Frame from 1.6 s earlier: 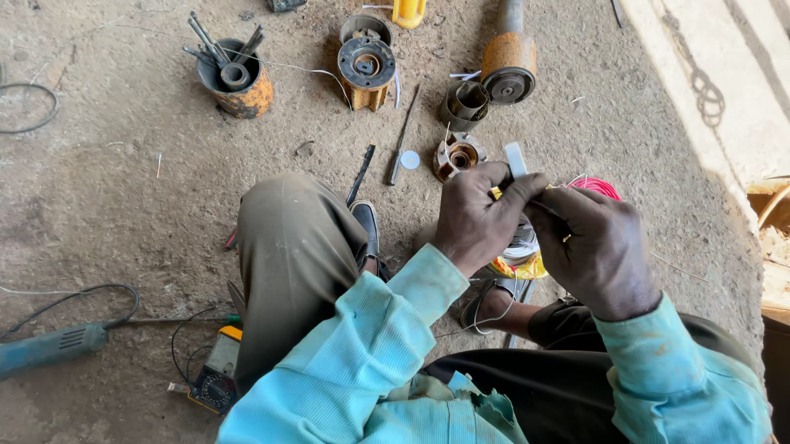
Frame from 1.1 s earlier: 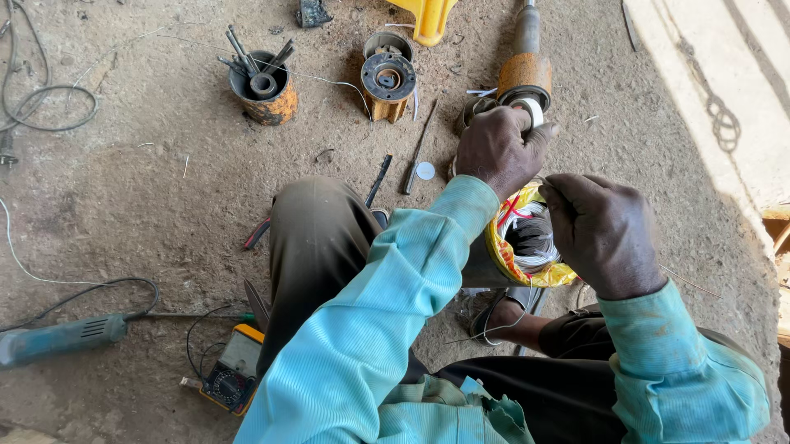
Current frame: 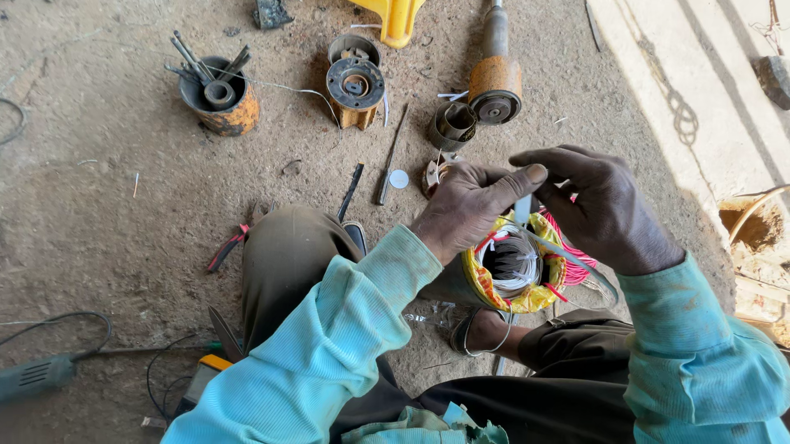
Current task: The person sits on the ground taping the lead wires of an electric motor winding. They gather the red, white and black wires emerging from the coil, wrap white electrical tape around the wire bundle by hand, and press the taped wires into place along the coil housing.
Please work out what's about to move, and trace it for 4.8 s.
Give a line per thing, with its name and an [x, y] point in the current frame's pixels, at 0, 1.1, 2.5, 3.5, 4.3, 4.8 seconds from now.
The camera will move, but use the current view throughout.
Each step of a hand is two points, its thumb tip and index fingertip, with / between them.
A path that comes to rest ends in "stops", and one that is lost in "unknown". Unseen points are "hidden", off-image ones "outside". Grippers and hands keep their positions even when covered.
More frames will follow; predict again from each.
white electrical tape roll: [523, 203] [500, 170] hidden [515, 166] [529, 184] hidden
taped lead wire bundle: [562, 253] [513, 226] [507, 226] [528, 153] [563, 248] [521, 238]
left hand: [537, 176]/[532, 204] [524, 193]/[504, 192] [503, 159]/[485, 167] [528, 158]/[525, 185] [544, 210]/[531, 206] [522, 206]/[504, 205]
right hand: [538, 185]/[514, 161] [512, 254]/[516, 232] [517, 242]/[515, 231] [534, 207]/[538, 167] [535, 180]/[524, 179] [536, 257]/[527, 243]

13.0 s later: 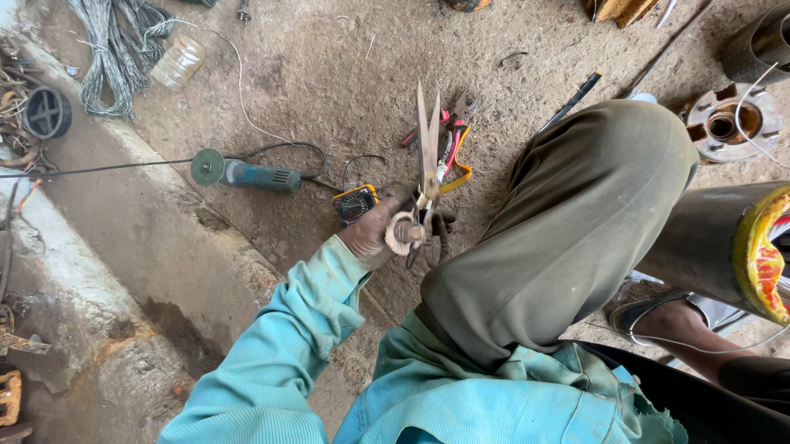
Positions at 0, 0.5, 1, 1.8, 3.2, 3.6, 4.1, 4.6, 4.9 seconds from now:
large metal scissors: [427, 185] [413, 184] [266, 50] [491, 159] [517, 112] [540, 169] [552, 197] [564, 178] [564, 178]
left hand: [418, 232]/[437, 195] [394, 248]/[419, 175] [296, 86]/[292, 17] [537, 237]/[629, 152] [584, 171]/[600, 122] [596, 179]/[572, 145] [627, 171]/[621, 159] outside outside

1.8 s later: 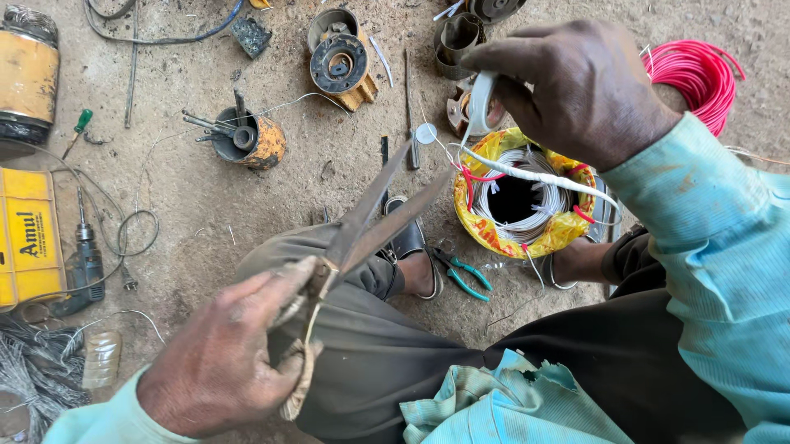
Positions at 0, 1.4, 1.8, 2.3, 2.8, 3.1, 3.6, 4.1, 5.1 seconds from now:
white electrical tape roll: [483, 104] [557, 40] [611, 76] [685, 130] [740, 220] [784, 195] [769, 83] [751, 122] [584, 289]
large metal scissors: [328, 269] [326, 222] [413, 215] [435, 227] [430, 210] stops
taped lead wire bundle: [537, 176] [537, 176] [537, 176] [537, 176] [544, 183] [584, 167] [598, 136] [551, 165] [551, 165]
left hand: [312, 348]/[319, 256] [322, 275]/[322, 229] [429, 207]/[400, 196] [438, 190]/[430, 185] [476, 164]/[453, 145] [500, 149]/[493, 124] [502, 154]/[524, 157] [475, 121]/[485, 99] [598, 338]/[594, 307]
right hand: [500, 93]/[473, 64] [585, 37]/[582, 24] [617, 49]/[601, 36] [632, 107]/[631, 99] [694, 198]/[686, 207] [757, 163]/[738, 182] [754, 48]/[738, 103] [721, 94]/[699, 110] [620, 303]/[629, 274]

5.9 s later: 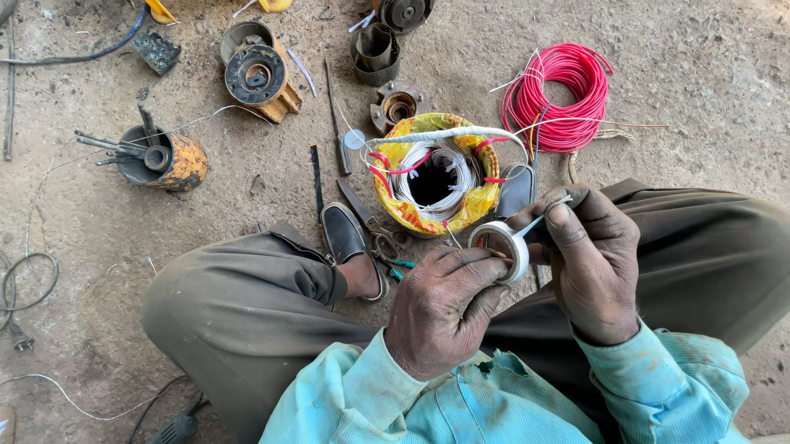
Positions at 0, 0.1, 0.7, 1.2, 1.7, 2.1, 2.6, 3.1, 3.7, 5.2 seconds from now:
white electrical tape roll: [499, 252] [498, 251] [556, 236] [581, 197] [556, 192] [548, 184] [540, 207] [527, 235] [514, 251] [560, 199]
large metal scissors: [370, 223] [370, 223] [373, 226] [356, 220] [341, 215] [307, 216] [220, 219] [337, 273] [374, 256] [380, 252]
left hand: [504, 293]/[508, 263] [506, 297]/[510, 262] [401, 250]/[399, 250] [404, 255]/[401, 246] [404, 235]/[400, 229] [373, 202]/[367, 203] [307, 250]/[294, 228] [311, 320]/[312, 260] [334, 296]/[325, 274] [387, 243]/[361, 238]
right hand: [563, 206]/[547, 209] [565, 210]/[548, 210] [610, 205]/[598, 215] [635, 177]/[619, 183] [621, 174]/[599, 174] [614, 164]/[595, 163] [605, 178]/[588, 174] [581, 208]/[559, 205] [556, 233]/[536, 230] [638, 185]/[618, 196]

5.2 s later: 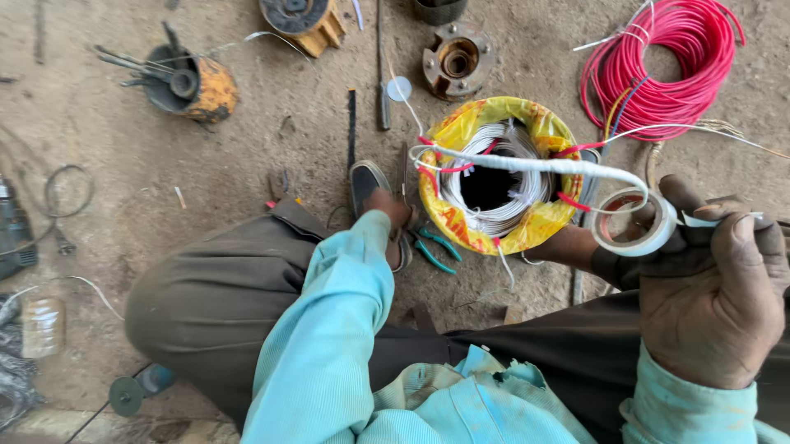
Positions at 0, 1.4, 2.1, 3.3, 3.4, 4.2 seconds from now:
white electrical tape roll: [633, 222] [387, 218] [354, 195] [528, 226] [538, 214] [563, 207]
large metal scissors: [407, 216] [456, 278] [456, 278] hidden hidden hidden
taped lead wire bundle: [531, 164] [531, 164] [531, 164] [531, 164] [518, 173] [544, 200]
left hand: [417, 212]/[390, 201] [380, 241]/[366, 235] [344, 214]/[333, 203] [523, 258]/[533, 219] [538, 245]/[546, 205] [573, 251]/[594, 202]
right hand: [744, 228]/[711, 236] [580, 195]/[568, 187] [527, 194]/[515, 186] [605, 223]/[617, 178] [590, 219]/[604, 171] [576, 230]/[586, 191]

